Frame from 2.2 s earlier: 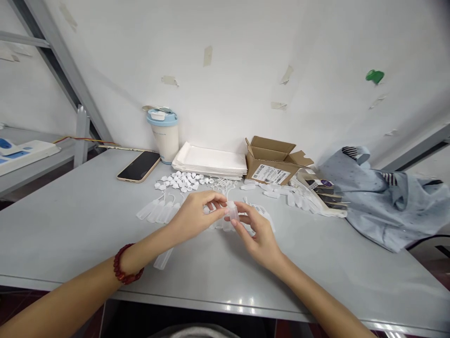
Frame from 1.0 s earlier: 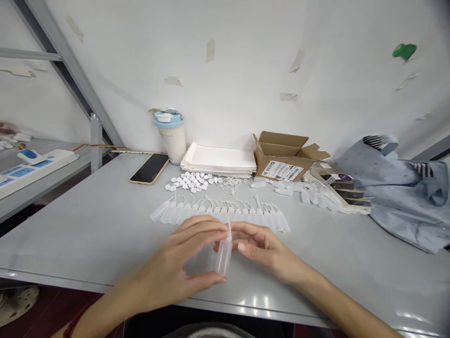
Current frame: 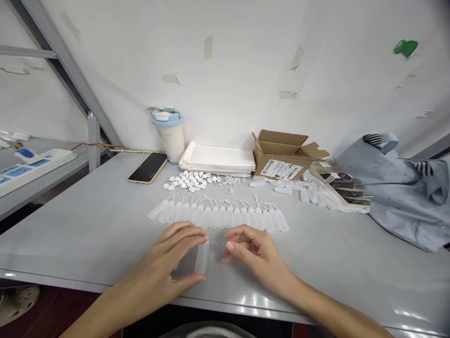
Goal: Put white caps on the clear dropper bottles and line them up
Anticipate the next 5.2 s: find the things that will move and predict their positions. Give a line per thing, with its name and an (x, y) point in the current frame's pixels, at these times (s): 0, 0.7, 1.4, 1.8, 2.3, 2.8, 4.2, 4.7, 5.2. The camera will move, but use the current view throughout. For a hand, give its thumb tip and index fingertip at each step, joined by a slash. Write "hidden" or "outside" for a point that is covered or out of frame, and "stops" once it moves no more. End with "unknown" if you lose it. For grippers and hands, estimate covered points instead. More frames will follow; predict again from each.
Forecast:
clear dropper bottle with white cap: (202, 258) (186, 256) stops
clear dropper bottle: hidden hidden hidden hidden hidden hidden (263, 181) (243, 203) (244, 203)
white dropper cap: hidden hidden hidden hidden hidden hidden (220, 179) (233, 198) (238, 197)
left hand: (200, 272)/(209, 243) (183, 265)/(194, 242) (182, 266)/(194, 243) (208, 204)/(212, 200) (230, 187)/(235, 194) (218, 181)/(222, 182) (220, 181)/(219, 181) (234, 194)/(234, 194) (239, 198)/(243, 194)
right hand: (225, 245)/(223, 241) (231, 231)/(230, 239) (236, 222)/(236, 233) (259, 198)/(257, 203) (277, 188)/(269, 186) (270, 190)/(256, 185) (268, 187)/(265, 183) (247, 207)/(241, 200) (246, 208)/(241, 201)

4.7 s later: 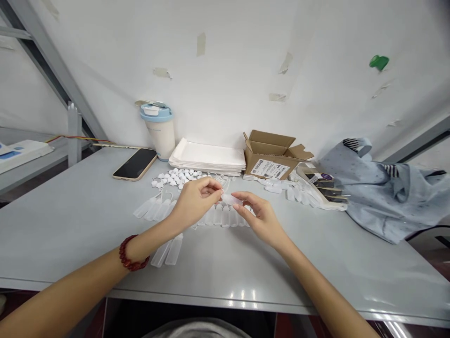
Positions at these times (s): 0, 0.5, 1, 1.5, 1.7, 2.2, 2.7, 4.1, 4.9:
clear dropper bottle: (231, 200) (233, 200) (233, 203) (235, 204) (235, 204) (235, 207) (236, 209) (186, 253) (181, 253)
white dropper cap: (222, 195) (227, 194) (231, 194) (236, 195) (236, 196) (235, 199) (241, 200) (190, 236) (187, 237)
left hand: (223, 192)/(223, 191) (228, 195)/(232, 192) (229, 197)/(233, 194) (227, 198)/(235, 195) (228, 199)/(236, 197) (229, 199)/(234, 201) (225, 209)/(244, 197) (179, 265)/(188, 241) (174, 264)/(186, 240)
right hand: (235, 204)/(230, 197) (235, 205)/(230, 198) (232, 210)/(231, 192) (232, 212)/(237, 192) (232, 213)/(234, 190) (232, 214)/(236, 198) (227, 215)/(236, 200) (210, 245)/(205, 239) (212, 242)/(209, 240)

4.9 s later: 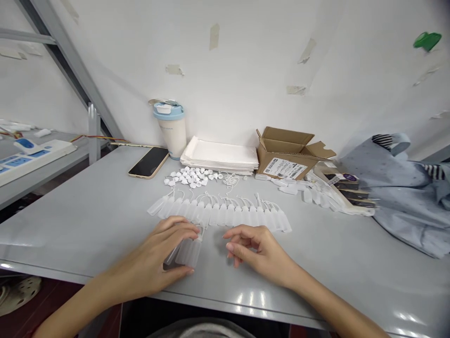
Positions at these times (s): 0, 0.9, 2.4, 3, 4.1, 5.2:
clear dropper bottle: hidden hidden (285, 189) (285, 191) (254, 198) (257, 212)
white dropper cap: hidden hidden (229, 176) (216, 166) (244, 193) (257, 201)
left hand: (186, 264)/(198, 241) (169, 264)/(163, 248) (230, 178)/(231, 180) (217, 168)/(215, 168) (246, 193)/(245, 192) (256, 221)/(259, 203)
right hand: (225, 244)/(221, 242) (211, 296)/(200, 256) (286, 191)/(277, 184) (286, 193)/(278, 189) (259, 207)/(260, 187) (257, 211)/(256, 201)

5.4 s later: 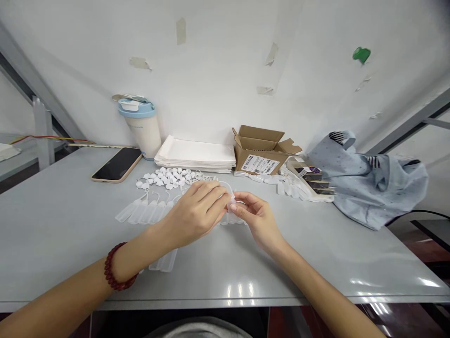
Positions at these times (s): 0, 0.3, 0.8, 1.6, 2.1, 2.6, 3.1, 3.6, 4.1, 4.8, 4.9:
clear dropper bottle: (229, 207) (229, 207) (226, 214) (181, 257) (179, 256) (180, 255) (179, 255) stops
white dropper cap: (232, 197) (231, 196) (229, 201) (188, 239) (185, 239) stops
left hand: (226, 208)/(231, 199) (226, 210)/(230, 203) (226, 219)/(231, 205) (179, 265)/(191, 241) (176, 265)/(188, 238) (173, 272)/(180, 237) (172, 272)/(178, 238) (166, 218)/(167, 227) (180, 180)/(186, 182) (182, 186)/(183, 191) (183, 186)/(182, 192)
right hand: (231, 206)/(231, 198) (231, 205)/(230, 195) (227, 206)/(226, 203) (192, 273)/(187, 254) (191, 275)/(185, 252) (191, 276)/(186, 255) (192, 278)/(185, 256) (195, 272)/(185, 249) (256, 185)/(251, 184) (262, 184)/(253, 182) (262, 184)/(253, 181)

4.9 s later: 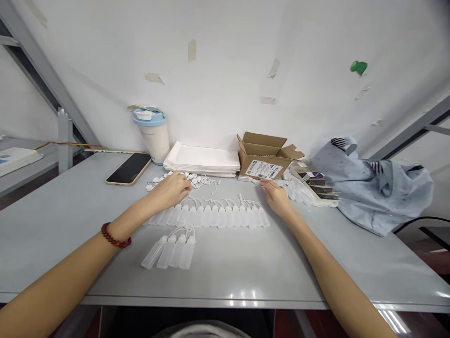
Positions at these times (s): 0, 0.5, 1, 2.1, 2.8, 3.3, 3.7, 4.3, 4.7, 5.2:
clear dropper bottle: hidden (260, 185) (262, 188) (228, 209) (231, 209) (232, 210) (232, 210) (227, 213) (229, 223) (224, 229)
white dropper cap: hidden (194, 176) (190, 180) (216, 196) (226, 204) (229, 205) (231, 203) (231, 206) (231, 210) (227, 212)
left hand: (190, 190)/(189, 195) (192, 180)/(194, 183) (195, 182)/(191, 183) (214, 195)/(215, 198) (221, 208)/(226, 212) (220, 213)/(227, 217) (219, 213)/(228, 217) (222, 216)/(230, 208) (228, 231)/(238, 214) (222, 237)/(233, 221)
right hand: (265, 188)/(257, 185) (263, 189)/(257, 190) (265, 190)/(260, 193) (230, 215)/(230, 204) (231, 218)/(229, 203) (233, 217)/(227, 203) (232, 215)/(229, 203) (229, 219)/(229, 207) (229, 217)/(233, 212) (231, 216)/(229, 216)

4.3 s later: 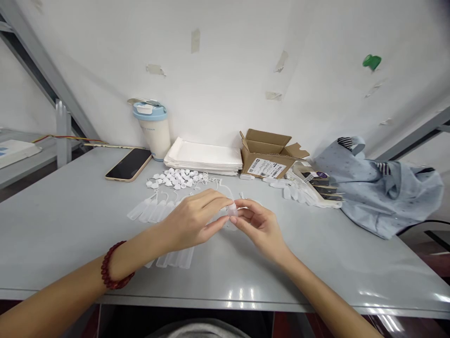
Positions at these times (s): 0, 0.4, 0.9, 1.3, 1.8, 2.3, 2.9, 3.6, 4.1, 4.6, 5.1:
clear dropper bottle: (229, 212) (231, 223) (227, 228) (200, 254) stops
white dropper cap: (233, 206) (233, 209) (230, 211) (204, 236) (200, 235) stops
left hand: (225, 216)/(233, 207) (230, 231)/(241, 214) (224, 237)/(236, 221) (196, 263)/(206, 246) (191, 261)/(203, 245) (192, 261)/(202, 246) (206, 199)/(210, 197) (191, 187)/(201, 191) (194, 192)/(199, 197) (195, 190)/(202, 195) (197, 179)/(209, 181)
right hand: (232, 219)/(232, 206) (231, 217)/(235, 211) (234, 216)/(231, 216) (232, 213)/(226, 220) (235, 210)/(231, 221) (236, 209)/(232, 221) (253, 191)/(249, 199) (267, 186)/(260, 184) (288, 188)/(287, 186) (285, 191)/(286, 186) (283, 187)/(284, 183)

